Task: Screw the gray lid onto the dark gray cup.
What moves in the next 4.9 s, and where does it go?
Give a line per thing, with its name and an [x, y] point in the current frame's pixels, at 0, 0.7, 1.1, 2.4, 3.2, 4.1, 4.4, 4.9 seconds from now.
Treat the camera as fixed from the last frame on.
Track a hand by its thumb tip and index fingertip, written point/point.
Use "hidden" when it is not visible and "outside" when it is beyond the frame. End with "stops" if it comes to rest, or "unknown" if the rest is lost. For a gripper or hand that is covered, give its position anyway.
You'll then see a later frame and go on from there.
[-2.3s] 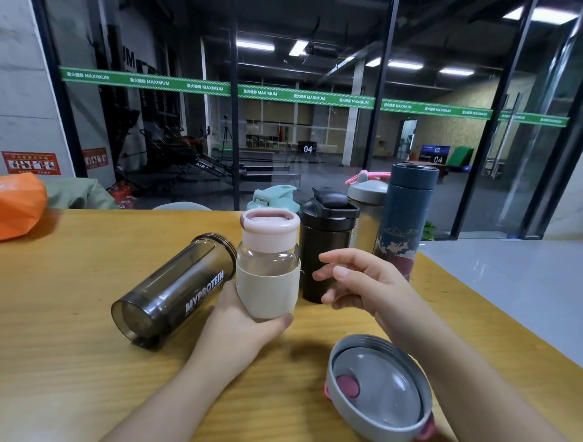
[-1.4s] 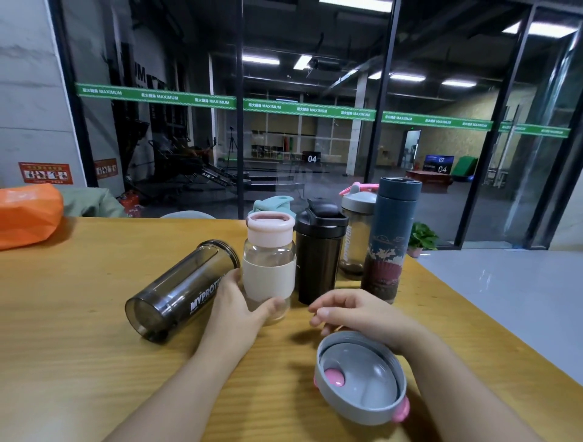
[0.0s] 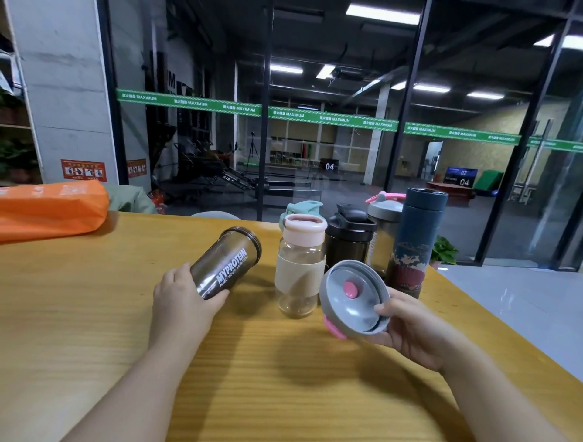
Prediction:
dark gray translucent shaker cup: [219, 268] [247, 233] [286, 257] [287, 283] [237, 303] [299, 278] stops
gray lid with pink flip cap: [353, 300] [385, 225] [398, 209] [317, 196] [216, 209] [235, 245] [235, 247] [238, 251]
left hand: [225, 289]/[187, 262] [241, 254]/[248, 264] [260, 283]/[283, 274] [273, 306]/[288, 260] [232, 252]/[198, 213] [241, 259]/[248, 247] [249, 260]/[250, 240] [253, 258]/[254, 241]
right hand: [376, 317]/[349, 295] [377, 252]/[391, 213] [430, 206]/[434, 186] [296, 238]/[335, 183] [235, 268]/[271, 197] [319, 324]/[329, 264] [325, 325]/[333, 258] [333, 300]/[323, 281]

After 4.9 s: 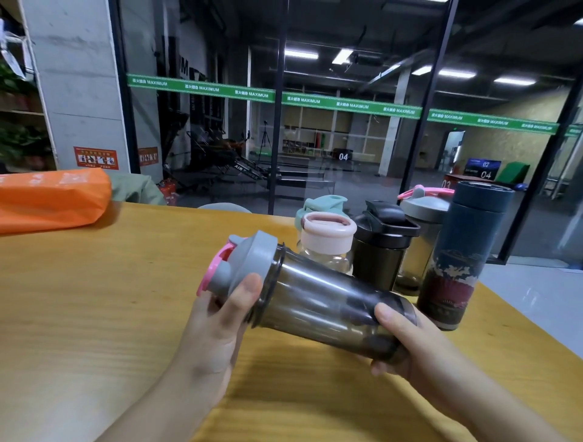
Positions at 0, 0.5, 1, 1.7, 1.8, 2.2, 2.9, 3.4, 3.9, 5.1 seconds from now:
dark gray translucent shaker cup: [330, 305] [334, 300] [340, 305] [339, 306] [338, 310] [329, 293] [330, 301] [324, 302] [328, 305] [325, 298]
gray lid with pink flip cap: [244, 269] [239, 268] [245, 268] [247, 269] [250, 269] [230, 260] [233, 262] [234, 265] [233, 263] [231, 261]
left hand: [265, 280]/[266, 247] [270, 285]/[270, 258] [273, 288]/[273, 250] [280, 308]/[278, 252] [279, 311]/[277, 253] [260, 283]/[267, 242] [259, 286]/[271, 247] [257, 281]/[264, 245] [256, 285]/[270, 249] [253, 279]/[262, 241]
right hand: [374, 337]/[351, 298] [378, 340]/[379, 279] [383, 344]/[361, 293] [370, 326]/[349, 315] [373, 317]/[345, 329] [393, 374]/[362, 283] [397, 299]/[345, 321] [367, 336]/[356, 285] [382, 343]/[357, 303] [360, 363]/[378, 286]

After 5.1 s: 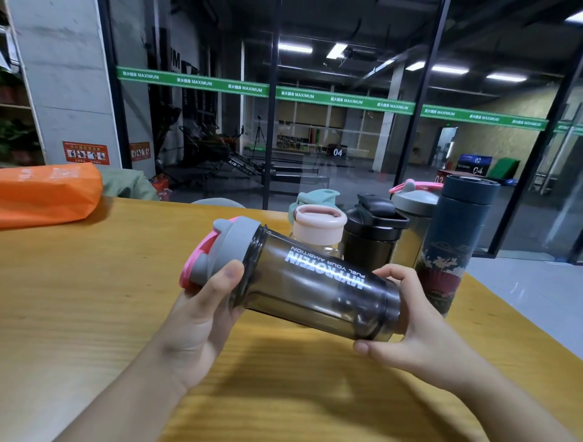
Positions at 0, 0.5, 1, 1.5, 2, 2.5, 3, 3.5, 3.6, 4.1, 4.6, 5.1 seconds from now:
dark gray translucent shaker cup: [317, 288] [322, 290] [323, 298] [317, 290] [314, 282] [313, 293] [320, 290] [323, 296] [323, 296] [325, 293] [315, 285] [316, 287]
gray lid with pink flip cap: [224, 252] [228, 256] [232, 255] [226, 251] [218, 252] [223, 251] [226, 252] [232, 251] [233, 251] [236, 254] [219, 254] [221, 254]
left hand: [246, 269]/[255, 234] [247, 270]/[257, 237] [252, 274]/[263, 241] [245, 273]/[260, 240] [236, 262]/[246, 236] [236, 262]/[254, 236] [244, 263]/[257, 238] [250, 270]/[263, 240] [252, 273]/[264, 241] [251, 292]/[259, 232] [241, 267]/[243, 225] [239, 266]/[245, 225]
right hand: [351, 351]/[368, 277] [371, 349]/[370, 283] [379, 284]/[342, 323] [360, 310]/[349, 281] [356, 350]/[370, 263] [374, 323]/[358, 272] [360, 356]/[361, 277] [391, 310]/[335, 309] [393, 296]/[330, 321] [383, 281]/[332, 320] [348, 348]/[365, 263] [355, 349]/[365, 275]

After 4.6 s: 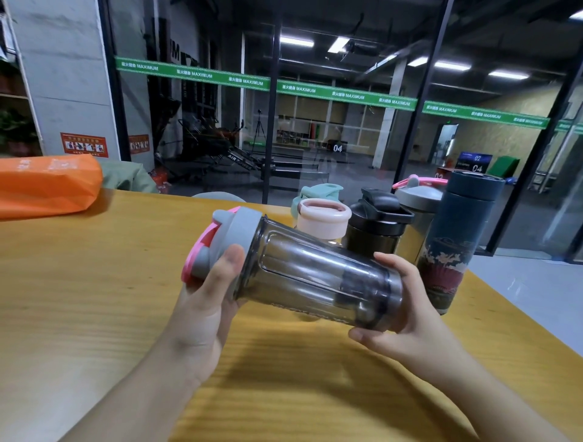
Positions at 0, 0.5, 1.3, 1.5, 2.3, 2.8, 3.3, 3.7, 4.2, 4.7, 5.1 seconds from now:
dark gray translucent shaker cup: [321, 278] [323, 280] [324, 295] [323, 294] [318, 283] [323, 291] [327, 288] [317, 284] [320, 296] [328, 308] [344, 318]
gray lid with pink flip cap: [226, 245] [230, 245] [242, 249] [245, 248] [230, 254] [241, 254] [243, 246] [240, 242] [257, 253] [266, 267] [294, 296]
left hand: [249, 259]/[249, 218] [247, 257]/[251, 217] [262, 267]/[262, 227] [261, 267]/[264, 227] [243, 258]/[258, 239] [253, 262]/[259, 233] [259, 272]/[263, 235] [262, 264]/[261, 221] [282, 270]/[269, 219] [291, 302]/[275, 224] [308, 334]/[287, 227]
right hand: [352, 341]/[370, 257] [360, 342]/[371, 269] [382, 285]/[331, 329] [376, 280]/[334, 329] [357, 352]/[374, 267] [378, 320]/[365, 293] [391, 287]/[344, 316] [370, 279]/[333, 301] [321, 362]/[335, 266] [325, 375]/[336, 273] [324, 373]/[347, 271]

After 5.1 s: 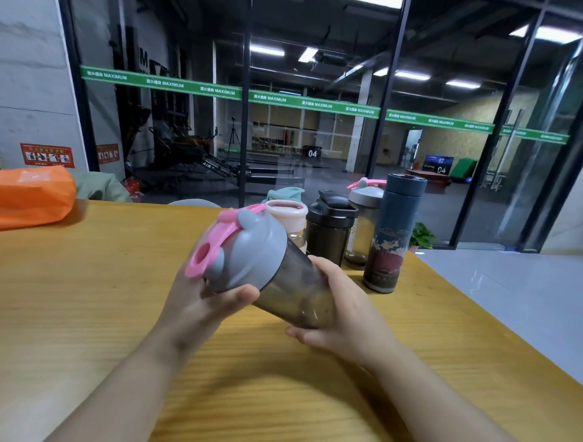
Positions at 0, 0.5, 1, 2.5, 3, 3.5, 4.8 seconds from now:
glass cup with pink lid and beige sleeve: [290, 228] [290, 228] [290, 228] [282, 256] [282, 254] [289, 256] [289, 256]
dark gray translucent shaker cup: [295, 288] [316, 293] [385, 271] [421, 280] stops
gray lid with pink flip cap: [240, 251] [301, 242] [393, 216] [434, 225] stops
left hand: [260, 288]/[249, 221] [290, 272]/[265, 224] [304, 291]/[281, 241] [297, 290]/[263, 253] [297, 284]/[261, 255] [290, 258]/[268, 219] [285, 254]/[273, 222]
right hand: [285, 336]/[301, 256] [297, 315]/[320, 254] [360, 289]/[389, 258] [403, 287]/[425, 270] [422, 257]/[462, 237] [384, 190]/[374, 182] [362, 188]/[360, 188]

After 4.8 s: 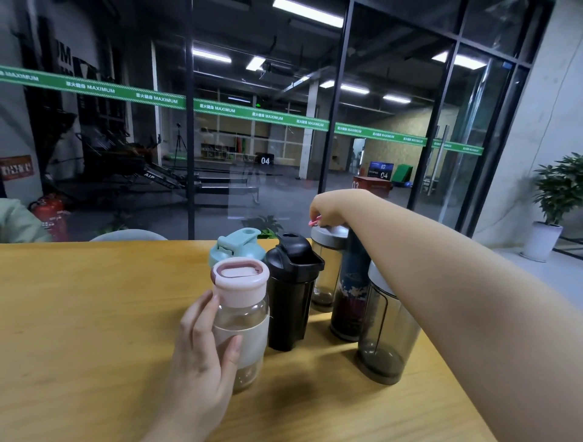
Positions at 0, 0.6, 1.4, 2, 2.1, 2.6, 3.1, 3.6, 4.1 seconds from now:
smoky shaker bottle with gray and pink top: [326, 264] [308, 206] [339, 180] [360, 193] [362, 191] [426, 237] [459, 341] [465, 367] [470, 375]
left hand: [240, 337]/[221, 291] [237, 336]/[218, 286] [320, 283]/[297, 175] [320, 255]/[317, 153] [328, 253]/[326, 151] [392, 319]/[374, 220] [288, 305]/[264, 252] [277, 307]/[255, 266] [278, 305]/[260, 266]
right hand: [322, 223]/[319, 222] [324, 182]/[307, 168] [420, 185]/[384, 152] [463, 233]/[475, 118] [492, 216]/[482, 113] [514, 142]/[477, 151] [472, 259]/[444, 233] [466, 295]/[432, 273] [472, 307]/[436, 283]

